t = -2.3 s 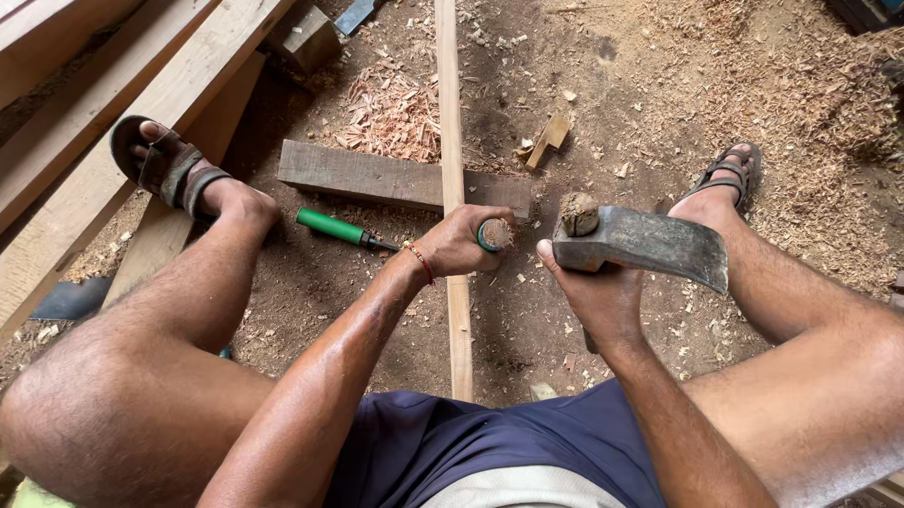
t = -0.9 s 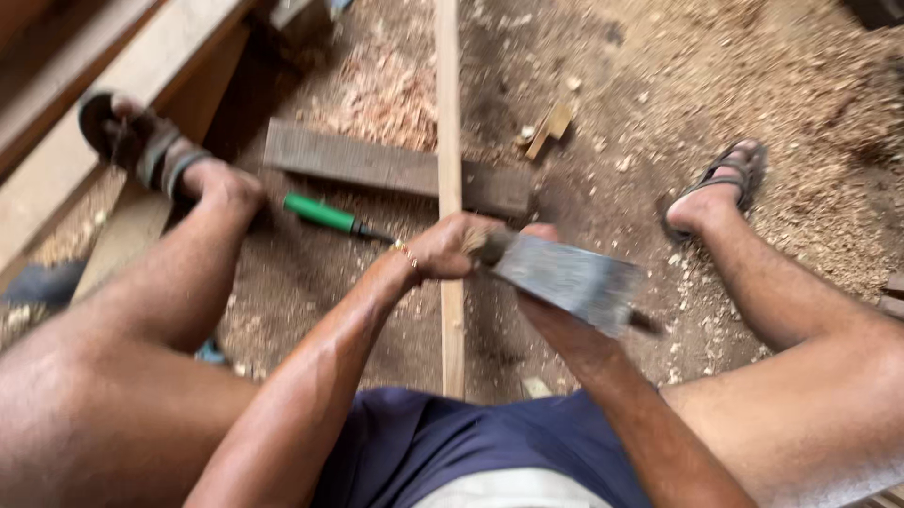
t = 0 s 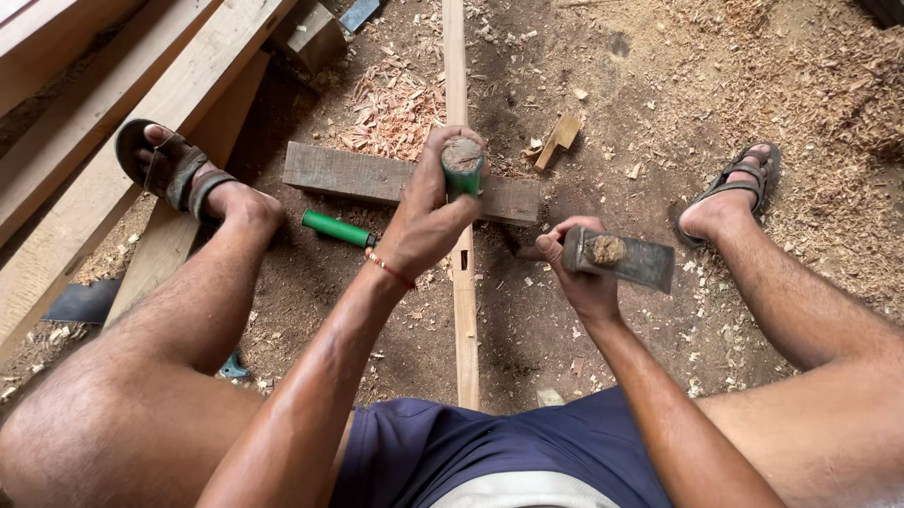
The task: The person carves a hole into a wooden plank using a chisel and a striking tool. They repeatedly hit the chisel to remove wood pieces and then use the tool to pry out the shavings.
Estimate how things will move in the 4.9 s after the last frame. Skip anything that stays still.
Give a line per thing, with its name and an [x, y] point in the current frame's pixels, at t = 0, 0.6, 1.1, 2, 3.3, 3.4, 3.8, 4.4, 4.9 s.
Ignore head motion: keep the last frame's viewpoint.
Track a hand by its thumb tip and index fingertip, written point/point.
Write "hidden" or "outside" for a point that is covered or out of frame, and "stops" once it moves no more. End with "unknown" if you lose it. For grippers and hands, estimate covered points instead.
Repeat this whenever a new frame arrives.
green-handled chisel with a worn wooden butt: [462, 167] [437, 242] [446, 255] [447, 258] hidden hidden hidden [438, 223] [441, 255]
steel adze with a dark wooden handle: [607, 257] [615, 249] [621, 249] [618, 251] [530, 242] [527, 242] [525, 242] [650, 285] [669, 223]
left hand: [478, 196]/[474, 148] [463, 256]/[461, 242] [475, 269]/[471, 258] [475, 273]/[470, 262] [502, 261]/[481, 223] [500, 259]/[483, 223] [499, 254]/[490, 238] [478, 234]/[466, 226] [464, 267]/[463, 256]
right hand: [538, 241]/[557, 231] [546, 229]/[548, 241] [549, 228]/[550, 238] [546, 231]/[549, 242] [544, 233]/[547, 231] [545, 233]/[548, 239] [542, 245]/[543, 242] [553, 260]/[585, 223] [573, 239]/[591, 219]

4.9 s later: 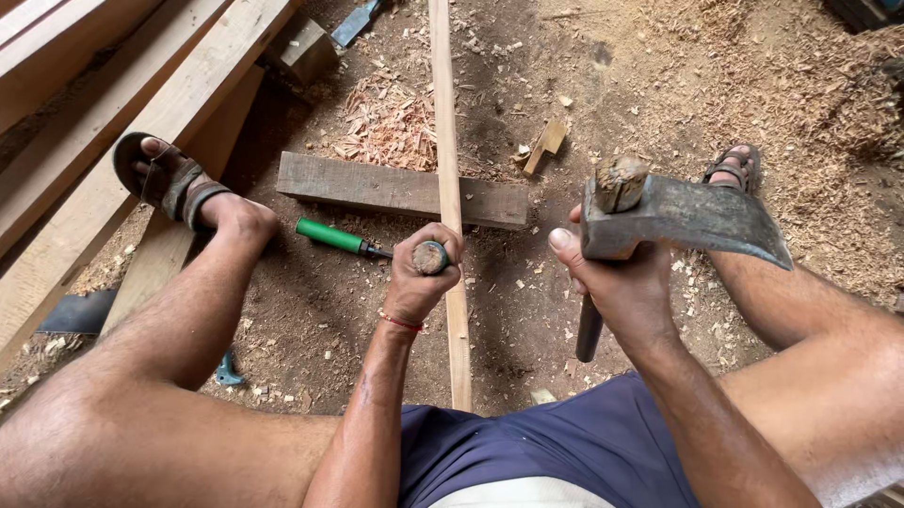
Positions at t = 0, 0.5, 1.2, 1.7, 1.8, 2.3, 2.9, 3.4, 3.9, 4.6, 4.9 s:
green-handled chisel with a worn wooden butt: [431, 258] [433, 254] hidden hidden hidden hidden hidden [444, 269] [413, 237] [426, 239] [431, 244]
steel adze with a dark wooden handle: [650, 222] [644, 222] [524, 250] [495, 250] [511, 242] [488, 253] [507, 266] [507, 249] [589, 250] [583, 245] [578, 240]
left hand: [454, 270]/[452, 259] [453, 266]/[454, 256] [475, 265]/[462, 235] [480, 267]/[474, 246] [483, 268]/[478, 243] [486, 265]/[475, 232] [481, 249]/[473, 230] [470, 272]/[462, 253] [449, 240]/[439, 231] [455, 254]/[448, 238] [461, 259]/[453, 245]
right hand: [558, 240]/[576, 220] [553, 240]/[569, 223] [506, 263]/[503, 251] [503, 260]/[513, 259] [504, 262]/[508, 256] [498, 262]/[510, 255] [493, 255]/[507, 249] [503, 258]/[508, 255] [516, 242]/[529, 241] [510, 240]/[526, 239] [503, 235]/[523, 228]

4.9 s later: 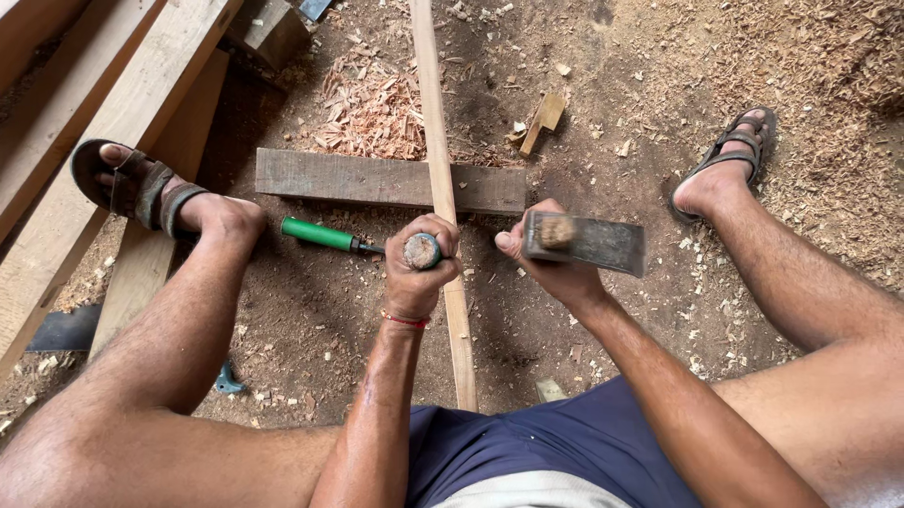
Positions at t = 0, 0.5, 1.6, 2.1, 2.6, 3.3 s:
green-handled chisel with a worn wooden butt: [422, 251] hidden [426, 252] [438, 260] [441, 262] hidden
steel adze with a dark wooden handle: [576, 240] [493, 244] [567, 229] [561, 221] [552, 231] [483, 264]
left hand: [455, 265]/[446, 252] [474, 263]/[464, 231] [453, 252]/[445, 238] [463, 268]/[463, 250] [475, 270]/[473, 240] [480, 267]/[470, 235]
right hand: [498, 238]/[519, 230] [515, 250]/[519, 248] [518, 277]/[513, 254] [524, 278]/[529, 258] [514, 275]/[515, 245] [514, 257]/[512, 222]

